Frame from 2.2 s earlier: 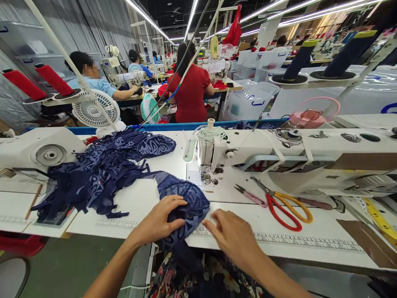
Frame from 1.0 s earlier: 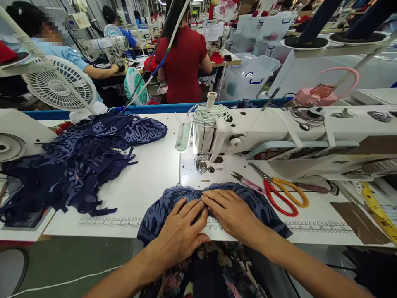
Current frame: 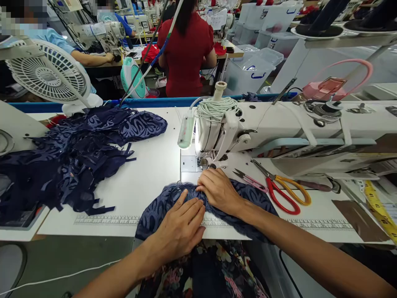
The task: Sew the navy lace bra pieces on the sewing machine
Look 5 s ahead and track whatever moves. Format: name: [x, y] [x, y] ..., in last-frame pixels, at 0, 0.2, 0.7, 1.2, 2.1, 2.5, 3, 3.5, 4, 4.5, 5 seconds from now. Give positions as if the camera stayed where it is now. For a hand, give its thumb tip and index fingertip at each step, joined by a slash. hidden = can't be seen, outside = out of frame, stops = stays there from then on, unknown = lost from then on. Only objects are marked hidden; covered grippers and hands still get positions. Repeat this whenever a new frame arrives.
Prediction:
navy lace bra: [202, 201] [203, 202] [204, 194] [203, 186] [204, 187] [206, 186] [205, 185] [202, 185] [198, 188] [203, 186] [204, 184]
left hand: [204, 227]/[209, 210] [204, 227]/[209, 208] [204, 208]/[205, 194] [202, 204]/[207, 187] [201, 183]/[200, 177] [204, 180]/[203, 182] [201, 175]/[200, 177] [201, 174]/[198, 174] [165, 178]/[163, 180] [204, 199]/[206, 182] [205, 200]/[205, 181]
right hand: [199, 184]/[202, 189] [198, 181]/[200, 186] [210, 199]/[204, 197] [211, 191]/[203, 181] [211, 194]/[206, 190] [211, 194]/[209, 188] [212, 192]/[207, 185] [211, 192]/[203, 186] [209, 194]/[198, 187] [212, 193]/[203, 187] [212, 180]/[205, 180]

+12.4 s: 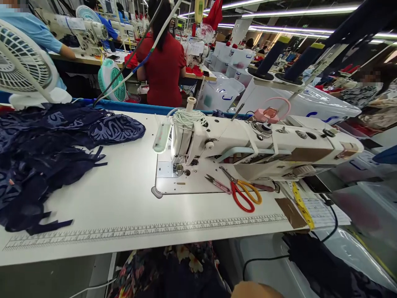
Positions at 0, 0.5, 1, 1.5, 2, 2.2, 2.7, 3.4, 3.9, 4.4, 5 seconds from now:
navy lace bra: hidden hidden [171, 226] [167, 195] [173, 195] [173, 196] [176, 195] [173, 198] [173, 196] [174, 193] [176, 188]

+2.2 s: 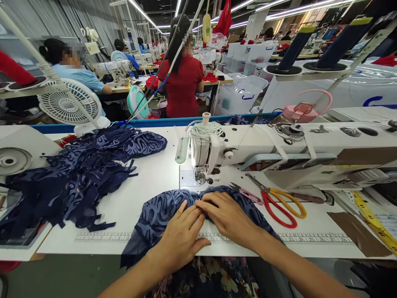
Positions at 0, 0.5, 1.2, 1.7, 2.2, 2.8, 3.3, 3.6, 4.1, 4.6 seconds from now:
navy lace bra: [198, 204] [201, 204] [198, 206] [199, 205] [199, 201] [201, 197] stops
left hand: [211, 242]/[208, 216] [204, 222]/[208, 216] [192, 196]/[194, 194] [211, 234]/[207, 210] [197, 211]/[202, 210] [193, 206]/[202, 198] [194, 208]/[202, 199] [193, 206]/[196, 191] [192, 207]/[198, 191] [195, 211]/[203, 199]
right hand: [210, 211]/[198, 205] [208, 197]/[200, 191] [202, 195]/[204, 198] [194, 191]/[200, 192] [209, 206]/[198, 203] [209, 206]/[204, 194] [211, 201]/[199, 193] [214, 206]/[206, 188] [214, 206]/[208, 189] [213, 194]/[199, 187]

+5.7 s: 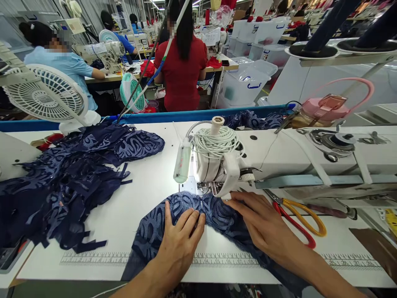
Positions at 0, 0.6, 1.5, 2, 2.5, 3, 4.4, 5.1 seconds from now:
navy lace bra: [202, 209] [203, 209] [203, 206] [204, 207] [204, 208] [204, 212] [204, 219] [186, 245]
left hand: [196, 230]/[206, 215] [197, 232]/[207, 218] [197, 214]/[204, 202] [196, 213]/[205, 201] [199, 214]/[204, 202] [200, 217]/[204, 208] [202, 206]/[202, 208] [197, 197]/[198, 209]
right hand: [248, 214]/[224, 201] [264, 239]/[246, 221] [214, 214]/[205, 200] [214, 212]/[205, 198] [212, 213]/[205, 201] [215, 212]/[206, 204] [206, 203]/[203, 203] [186, 244]/[179, 235]

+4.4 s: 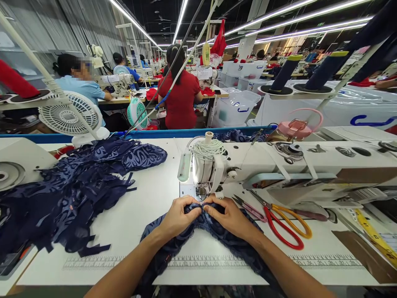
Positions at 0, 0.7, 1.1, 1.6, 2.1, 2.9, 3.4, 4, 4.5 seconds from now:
navy lace bra: [202, 219] [187, 240] [186, 244] [188, 241] [189, 247] [190, 247] [193, 243] stops
left hand: [201, 207]/[201, 210] [197, 198]/[198, 210] [200, 208]/[199, 211] [201, 207]/[200, 211] [197, 216]/[202, 218] [198, 215]/[204, 215] [202, 206]/[200, 213] [204, 209]/[202, 214] [202, 206]/[200, 212]
right hand: [204, 205]/[202, 206] [187, 239]/[181, 231] [204, 209]/[203, 209] [204, 206]/[205, 213] [213, 213]/[208, 212] [213, 214]/[207, 214] [207, 208]/[208, 213] [208, 206]/[207, 213] [209, 206]/[208, 203]

